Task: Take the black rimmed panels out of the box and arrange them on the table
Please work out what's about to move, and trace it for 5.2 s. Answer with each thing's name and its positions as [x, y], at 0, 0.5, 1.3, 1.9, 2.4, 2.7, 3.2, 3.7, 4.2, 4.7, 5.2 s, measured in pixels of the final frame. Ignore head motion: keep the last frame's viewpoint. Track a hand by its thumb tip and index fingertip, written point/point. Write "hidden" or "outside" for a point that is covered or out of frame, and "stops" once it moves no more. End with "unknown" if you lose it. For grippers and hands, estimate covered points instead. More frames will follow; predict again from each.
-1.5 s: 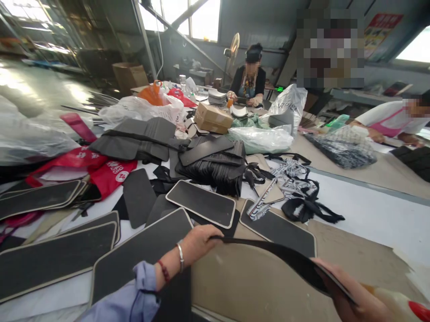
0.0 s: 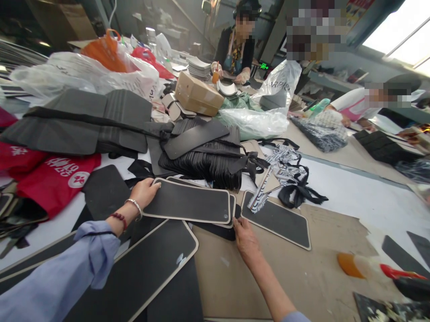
black panel with beige rim and white smudge: [144, 272] [144, 272] [133, 282] outside [258, 269] [260, 270] [261, 273] [260, 271] [260, 274] [269, 276] outside
left hand: [160, 183]/[157, 189] [159, 188]/[154, 177] outside outside [230, 278]/[213, 257] [234, 258]/[216, 248] [234, 259]/[224, 270] [232, 259]/[224, 272] [230, 260]/[224, 271] [240, 262]/[235, 272] outside
right hand: [236, 227]/[231, 218] [238, 230]/[235, 228] [191, 242]/[191, 247] outside [316, 293]/[313, 298] [313, 293]/[313, 298] [303, 286]/[309, 288] [295, 287]/[297, 288] [300, 274]/[298, 264] [333, 285]/[331, 273] [356, 321]/[341, 303]

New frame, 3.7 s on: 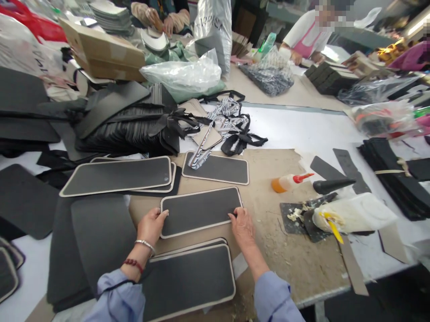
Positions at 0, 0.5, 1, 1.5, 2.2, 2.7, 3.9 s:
black panel with beige rim and white smudge: [202, 212] [196, 215] [202, 214] [206, 250] [202, 247] [207, 249] [216, 251]
left hand: [167, 211]/[160, 221] [167, 211]/[161, 221] [167, 210]/[164, 218] [170, 289]/[187, 279] [171, 285]/[187, 277] [171, 289]/[186, 279] [187, 294]/[197, 284]
right hand: [231, 214]/[233, 214] [228, 203]/[230, 197] [258, 203]/[258, 195] [266, 219]/[263, 212] [238, 207]/[240, 196] [246, 200]/[248, 204] [239, 187]/[231, 177]

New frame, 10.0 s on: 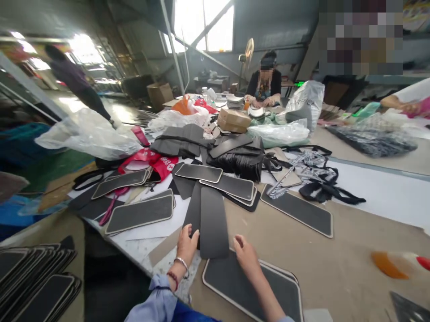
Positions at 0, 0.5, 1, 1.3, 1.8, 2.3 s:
stack of black panels with beige rims: [252, 287] [252, 287] [252, 287] [242, 281] [241, 278] [241, 254]
stack of plain black sheets: [209, 220] [201, 218] [187, 214] stops
left hand: [196, 231]/[192, 226] [194, 216]/[184, 211] [187, 211]/[180, 207] [209, 256]/[205, 250] [206, 250]/[206, 253] [207, 230]/[206, 231]
right hand: [234, 241]/[233, 239] [213, 213]/[213, 214] [253, 252]/[256, 248] [293, 296]/[297, 296] [287, 292]/[287, 299] [282, 256]/[280, 264]

